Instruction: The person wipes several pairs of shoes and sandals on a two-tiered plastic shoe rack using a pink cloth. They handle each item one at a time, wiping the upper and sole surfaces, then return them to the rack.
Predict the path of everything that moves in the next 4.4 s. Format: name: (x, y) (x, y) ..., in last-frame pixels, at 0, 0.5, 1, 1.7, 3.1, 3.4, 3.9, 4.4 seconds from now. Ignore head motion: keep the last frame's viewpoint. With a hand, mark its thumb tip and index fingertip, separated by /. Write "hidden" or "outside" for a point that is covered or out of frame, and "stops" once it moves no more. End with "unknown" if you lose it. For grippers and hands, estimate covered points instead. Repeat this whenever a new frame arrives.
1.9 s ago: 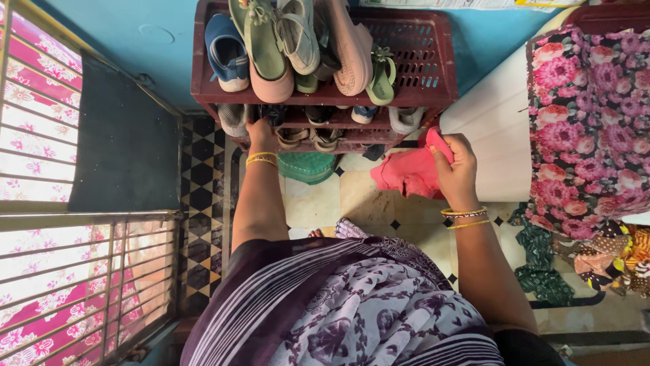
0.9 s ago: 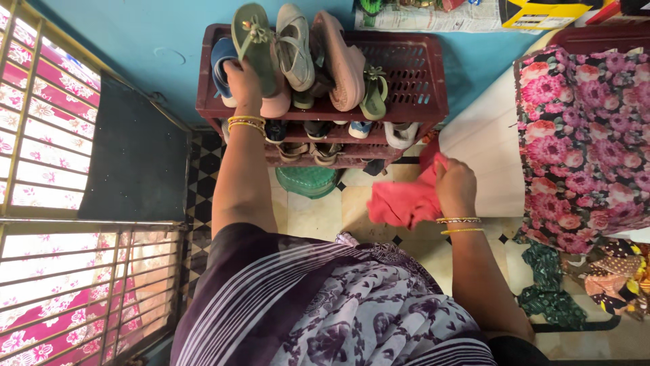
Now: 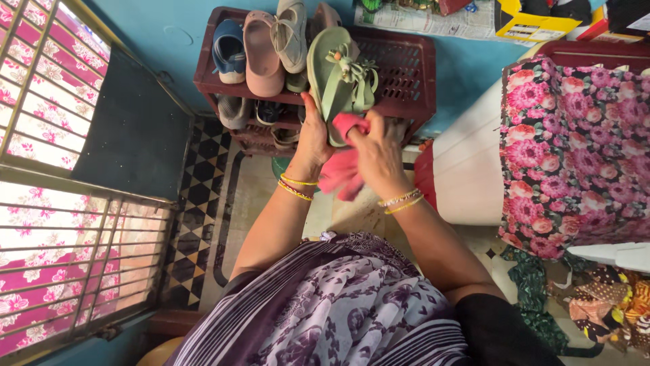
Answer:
pink cloth: (342, 168) (357, 129) (365, 91) (338, 170) (371, 146) (375, 111) (375, 157) (383, 144)
light green flip-flop with flower: (333, 79) (347, 81) (357, 82) (344, 92) (358, 110) (362, 118) (358, 126) (354, 132)
left hand: (304, 92)/(338, 81) (322, 94)/(353, 90) (341, 99)/(360, 88) (326, 97)/(342, 89) (359, 111)/(353, 102) (362, 120)/(353, 113) (360, 124)/(356, 116) (360, 131)/(354, 120)
right hand: (357, 141)/(348, 130) (365, 143)/(361, 135) (364, 98)/(361, 83) (375, 133)/(374, 110) (386, 141)/(391, 116) (380, 133)/(376, 120) (399, 121)/(396, 111) (396, 112)/(391, 106)

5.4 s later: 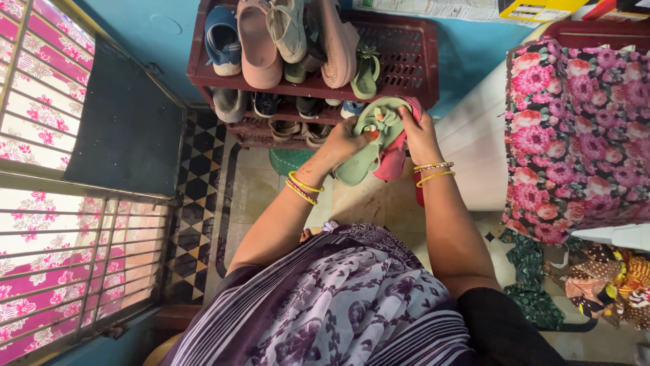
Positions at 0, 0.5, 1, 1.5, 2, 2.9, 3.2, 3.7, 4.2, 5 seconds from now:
pink cloth: (393, 158) (378, 176) (373, 168) (352, 150) (396, 129) (376, 127) (414, 67) (400, 126) (410, 109) (416, 119)
light green flip-flop with flower: (372, 137) (381, 126) (354, 98) (402, 78) (415, 72) (418, 81) stops
white strap shoe: (286, 26) (286, 26) (286, 26) (286, 26) (302, 1) (376, 49) (391, 79) (409, 83) (416, 81) (445, 85)
left hand: (375, 134)/(372, 126) (359, 148)/(361, 141) (354, 120)/(354, 117) (333, 80)/(334, 79) (286, 20)/(308, 35) (369, 111)/(357, 79) (369, 126)/(373, 111) (370, 115)/(369, 87) (372, 119)/(362, 81) (397, 120)/(361, 68)
right hand: (401, 107)/(395, 108) (437, 94)/(426, 119) (365, 133)/(363, 133) (410, 104)/(406, 97) (421, 87)/(418, 93) (387, 102)/(396, 83) (409, 77)/(414, 57) (403, 117)/(410, 92) (422, 92)/(422, 73) (433, 70)/(429, 63)

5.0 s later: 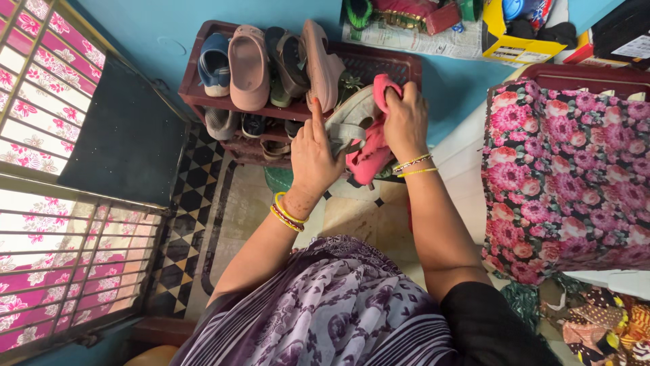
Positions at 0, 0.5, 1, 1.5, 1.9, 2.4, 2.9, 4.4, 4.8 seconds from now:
pink cloth: (372, 147) (366, 155) (371, 156) (332, 186) (342, 158) (325, 209) (322, 148) (318, 120) (329, 134)
white strap shoe: (350, 119) (354, 120) (356, 121) (347, 112) (333, 104) (348, 111) (359, 118) (363, 135) (345, 156)
left hand: (351, 148)/(310, 99) (341, 151)/(305, 103) (333, 151)/(311, 103) (328, 142)/(323, 114) (320, 135)/(318, 109) (342, 144)/(325, 115) (299, 136)/(293, 130) (299, 83)/(294, 84) (340, 91)/(346, 90)
right hand: (386, 103)/(382, 96) (391, 104)/(392, 94) (390, 111)/(399, 91) (354, 147)/(368, 119) (346, 159)/(354, 134) (356, 136)/(348, 129) (378, 130)/(358, 128) (382, 143)/(376, 133) (364, 153)/(362, 139)

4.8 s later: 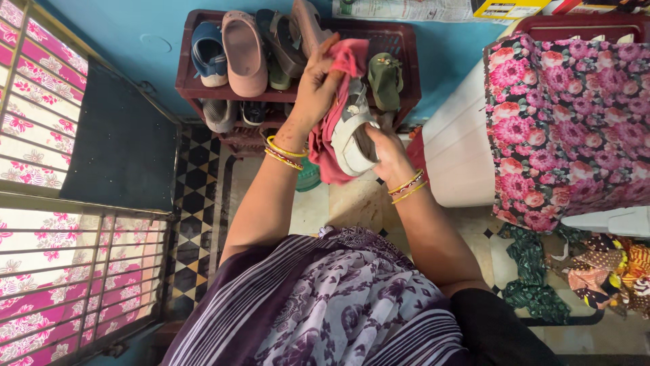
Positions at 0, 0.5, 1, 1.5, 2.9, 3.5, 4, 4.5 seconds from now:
pink cloth: (333, 107) (350, 77) (351, 140) (331, 130) (290, 141) (292, 140) (296, 143) (309, 135)
white strap shoe: (352, 127) (366, 120) (384, 82) (353, 127) (356, 118) (358, 113) hidden hidden
left hand: (340, 61)/(346, 59) (334, 94)/(334, 88) (352, 131)/(346, 130) (324, 128)/(320, 132) (271, 130)/(274, 128) (275, 128)/(279, 128) (283, 131)/(287, 129) (303, 125)/(306, 121)
right hand: (367, 125)/(364, 112) (378, 116)/(376, 104) (393, 103)/(400, 91) (348, 152)/(351, 135) (353, 117)/(365, 111) (352, 102)/(366, 104) (355, 101)/(361, 97) (325, 142)/(336, 115)

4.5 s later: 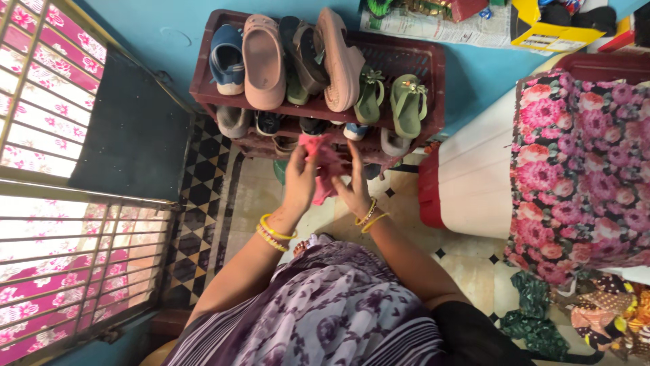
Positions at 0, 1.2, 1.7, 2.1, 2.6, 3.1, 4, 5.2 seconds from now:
pink cloth: (322, 165) (378, 204) (367, 176) (413, 107) (409, 119) (430, 107) (433, 112) (339, 186)
dark sandal with bronze straps: (305, 56) (301, 39) (352, 109) (365, 133) (365, 135) (370, 143) (373, 147) (383, 124)
left hand: (316, 154)/(320, 150) (311, 62)/(312, 62) (339, 122)/(343, 114) (351, 146)/(357, 134) (350, 145)/(358, 137) (356, 151)/(362, 144) (362, 156)/(366, 152) (339, 172)/(337, 170)
right hand: (338, 173)/(352, 147) (419, 188)/(413, 189) (376, 180)/(368, 173) (418, 117)/(413, 97) (396, 146)/(393, 134) (412, 126)/(413, 105) (430, 120)/(430, 96) (406, 131)/(399, 128)

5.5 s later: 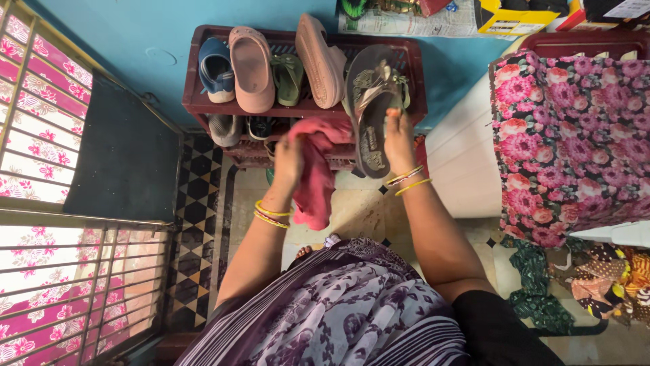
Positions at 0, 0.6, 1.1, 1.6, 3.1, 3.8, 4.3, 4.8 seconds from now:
pink cloth: (315, 163) (340, 153) (325, 137) (336, 136) (337, 109) (325, 107) (338, 112) (339, 136)
dark sandal with bronze straps: (373, 110) (366, 97) (378, 91) (372, 113) (368, 138) (358, 152) (368, 126) (368, 130)
left hand: (301, 135)/(306, 135) (363, 178)/(357, 174) (364, 149)/(364, 143) (336, 134)/(335, 138) (331, 141)/(335, 117) (328, 79)/(325, 89) (340, 120)/(338, 125) (332, 118)/(340, 109)
right hand: (393, 111)/(388, 110) (379, 113)/(390, 94) (387, 114)/(393, 96) (381, 120)/(396, 96) (378, 137)/(378, 116) (369, 152)/(369, 125) (377, 135)/(385, 109) (370, 140)/(360, 143)

